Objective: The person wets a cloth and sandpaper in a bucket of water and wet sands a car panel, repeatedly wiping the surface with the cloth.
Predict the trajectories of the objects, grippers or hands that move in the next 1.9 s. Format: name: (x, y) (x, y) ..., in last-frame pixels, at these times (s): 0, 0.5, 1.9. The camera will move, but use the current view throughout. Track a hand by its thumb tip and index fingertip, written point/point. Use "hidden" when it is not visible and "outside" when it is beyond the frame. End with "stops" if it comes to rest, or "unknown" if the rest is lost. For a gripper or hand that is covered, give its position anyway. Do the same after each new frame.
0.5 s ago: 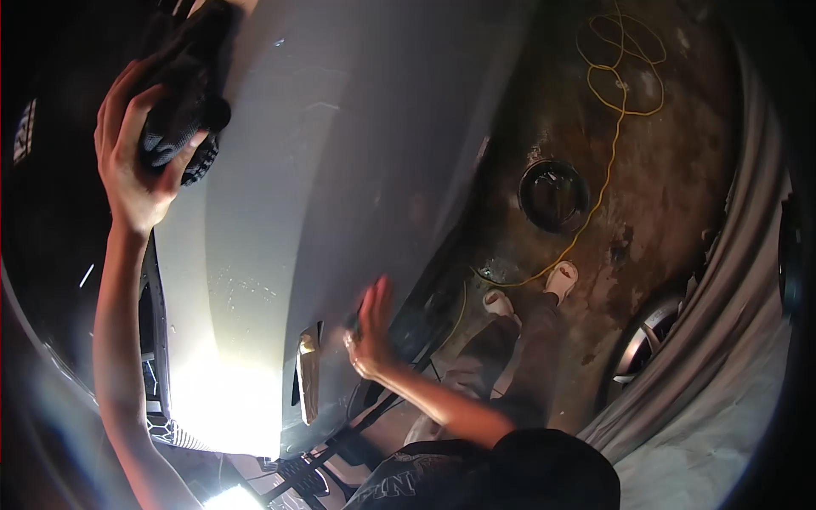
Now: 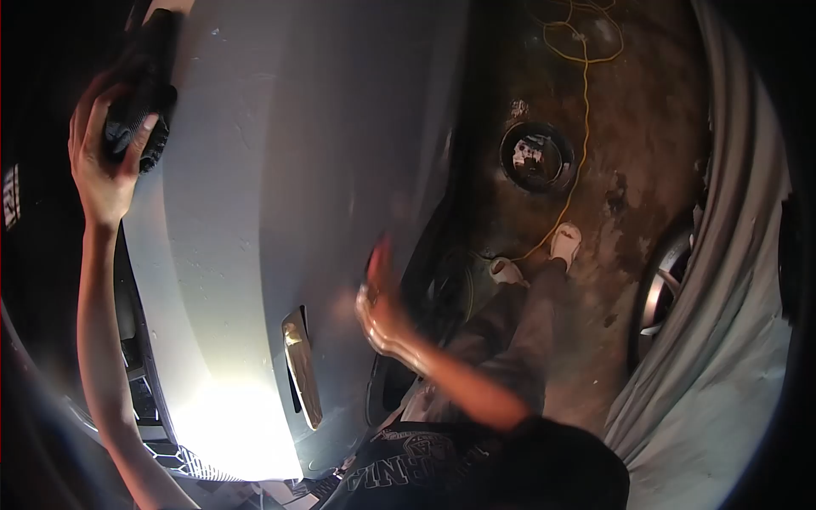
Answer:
piece of sandpaper: (369, 278) (379, 204) (414, 104)
right hand: (359, 278)/(380, 239) (369, 218)/(388, 182) (412, 119)/(419, 103)

